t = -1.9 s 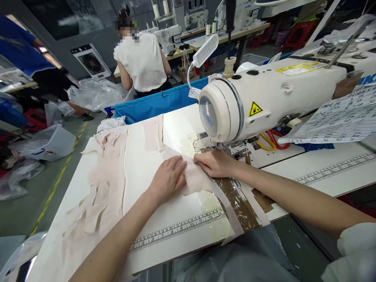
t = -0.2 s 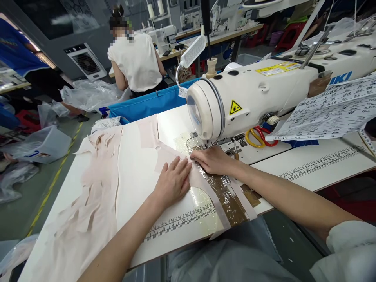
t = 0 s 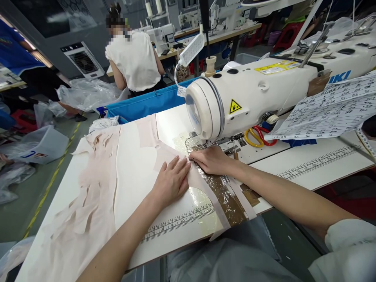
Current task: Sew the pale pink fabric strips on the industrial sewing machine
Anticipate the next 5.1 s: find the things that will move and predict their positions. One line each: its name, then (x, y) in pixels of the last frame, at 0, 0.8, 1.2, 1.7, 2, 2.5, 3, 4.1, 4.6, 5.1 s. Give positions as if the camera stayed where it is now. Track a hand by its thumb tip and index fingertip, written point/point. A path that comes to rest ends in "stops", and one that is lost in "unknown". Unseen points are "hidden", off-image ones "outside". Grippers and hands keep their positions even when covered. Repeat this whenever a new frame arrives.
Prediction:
pale pink fabric piece: (192, 175) (187, 175) (183, 173) (181, 169) (182, 171) (183, 171) (182, 174) (182, 182) (163, 174) (141, 165)
left hand: (186, 177)/(191, 165) (181, 167)/(188, 160) (175, 159)/(176, 161) (173, 154)/(173, 151) (176, 158)/(172, 149) (177, 157)/(172, 150) (176, 158)/(172, 150) (176, 166)/(175, 164) unknown
right hand: (196, 159)/(194, 161) (204, 161)/(199, 160) (248, 146)/(242, 140) (194, 164)/(186, 157) (180, 155)/(181, 156) (188, 155)/(184, 158) (187, 158)/(187, 161) (112, 148)/(123, 152) (254, 263)/(257, 276) (245, 224)/(243, 220)

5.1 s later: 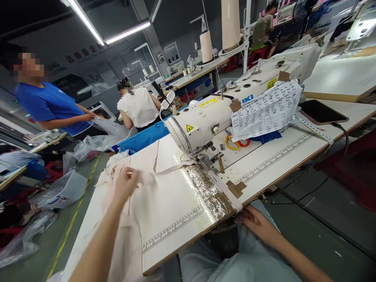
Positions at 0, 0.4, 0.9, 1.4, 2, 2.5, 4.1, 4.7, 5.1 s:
pale pink fabric piece: (147, 180) (170, 172) (181, 177) (184, 177) (185, 180) (183, 176) hidden (124, 205) (125, 205)
pale pink binding strip: (231, 197) (231, 197) (235, 200) (239, 201) (241, 203) (239, 202) (231, 198) stops
left hand: (137, 173)/(136, 176) (183, 157)/(181, 155) (187, 152)/(186, 149) (188, 150)/(186, 149) (191, 153)/(190, 153) (184, 150)/(184, 146) unknown
right hand: (236, 216)/(238, 216) (236, 216)/(234, 223) (238, 228)/(244, 241) (233, 223)/(235, 236) (231, 221)/(239, 239) (233, 221)/(235, 232) (232, 172)/(226, 169) (218, 166)/(216, 159) unknown

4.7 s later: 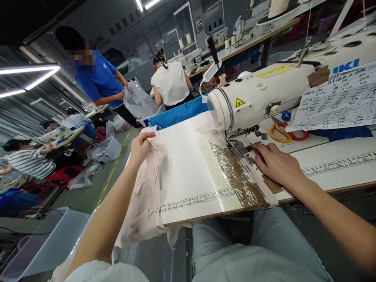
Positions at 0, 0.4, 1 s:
pale pink fabric piece: (155, 168) (157, 169) (169, 184)
left hand: (147, 142)/(154, 134) (148, 144)/(156, 138) (157, 178)/(172, 168)

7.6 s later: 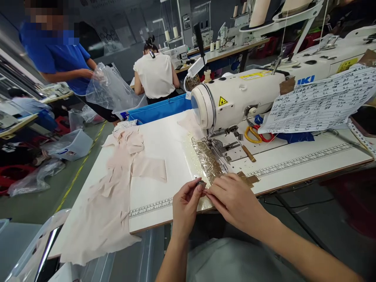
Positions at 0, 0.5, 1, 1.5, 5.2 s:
metal bobbin case: (201, 185) (211, 195) (204, 193) (198, 196) hidden
bobbin wound with thread: (203, 187) (211, 195) (204, 193) (198, 196) hidden
left hand: (203, 185)/(202, 180) (216, 195)/(214, 190) (205, 194)/(204, 189) (200, 198)/(200, 191) unknown
right hand: (209, 189)/(211, 198) (215, 170)/(214, 178) (227, 180)/(227, 188) (221, 192)/(223, 202) unknown

